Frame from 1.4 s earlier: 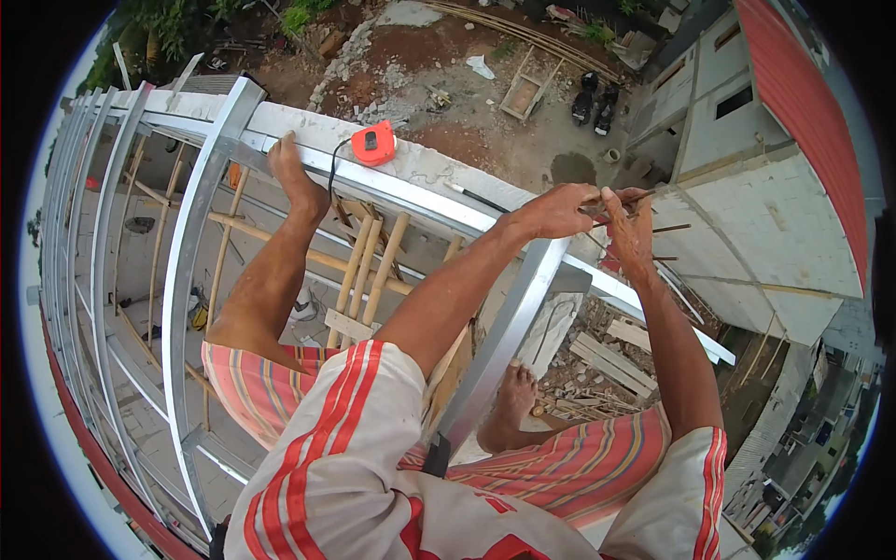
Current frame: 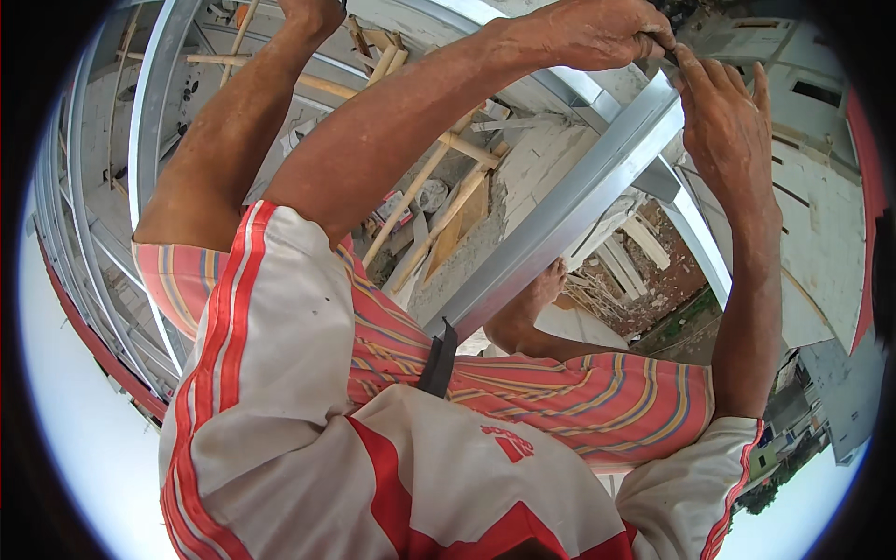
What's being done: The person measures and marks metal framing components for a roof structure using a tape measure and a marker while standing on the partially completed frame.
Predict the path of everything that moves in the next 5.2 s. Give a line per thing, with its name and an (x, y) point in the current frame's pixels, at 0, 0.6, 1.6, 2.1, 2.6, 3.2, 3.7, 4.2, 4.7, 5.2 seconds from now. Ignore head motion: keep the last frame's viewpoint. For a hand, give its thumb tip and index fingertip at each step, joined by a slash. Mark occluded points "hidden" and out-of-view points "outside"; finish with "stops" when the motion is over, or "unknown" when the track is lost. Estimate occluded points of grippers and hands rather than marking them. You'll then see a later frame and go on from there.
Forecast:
black marker with white end: (668, 52) (656, 71) (715, 53) (737, 48) (705, 63) outside outside outside outside (506, 26)
small white marker cap: hidden (638, 61) (588, 16) (636, 59) (647, 73) outside outside outside outside outside
left hand: (660, 50)/(669, 42) (636, 64)/(634, 58) (578, 16)/(592, 12) (623, 57)/(636, 54) (634, 66)/(642, 70) outside outside outside outside outside
right hand: (692, 88)/(684, 52) (660, 89)/(668, 89) (725, 40)/(705, 46) (753, 44)/(730, 36) (727, 60)/(708, 56) (777, 69)/(770, 60) (808, 203)/(809, 195) (772, 137)/(764, 136) (782, 174)/(773, 170) (787, 177)/(776, 173)

